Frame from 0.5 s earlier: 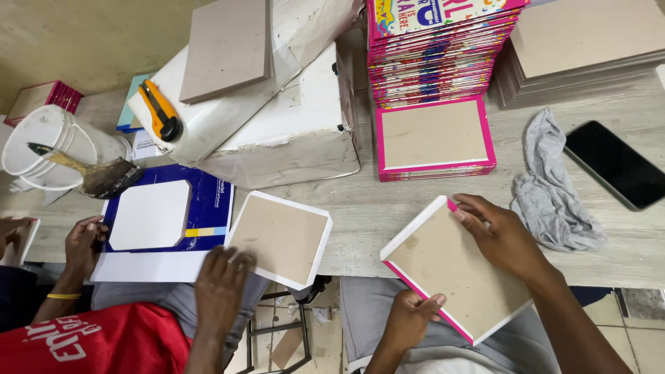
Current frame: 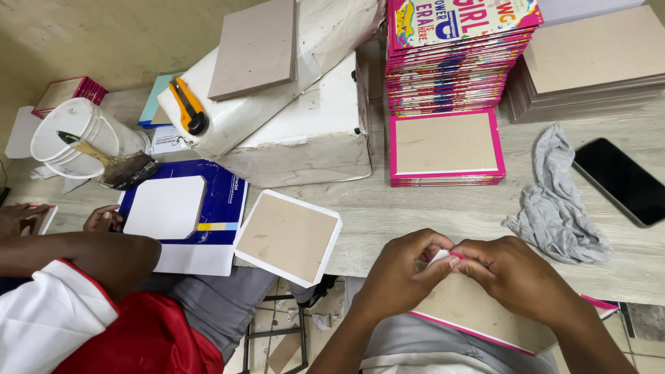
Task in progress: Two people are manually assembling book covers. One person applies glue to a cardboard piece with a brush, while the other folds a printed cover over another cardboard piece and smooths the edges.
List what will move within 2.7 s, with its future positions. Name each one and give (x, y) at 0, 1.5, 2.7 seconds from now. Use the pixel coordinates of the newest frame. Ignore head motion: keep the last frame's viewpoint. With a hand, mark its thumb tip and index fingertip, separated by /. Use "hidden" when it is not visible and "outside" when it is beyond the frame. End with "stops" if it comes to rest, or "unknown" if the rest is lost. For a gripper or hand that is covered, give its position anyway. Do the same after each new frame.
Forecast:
cardboard book cover with pink and white edges: (478, 308) (511, 325) (468, 293)
left hand: (455, 260)/(451, 255) (464, 256)/(476, 275) (456, 272)/(449, 286)
right hand: (456, 265)/(453, 267) (485, 276)/(490, 291) (473, 273)/(462, 269)

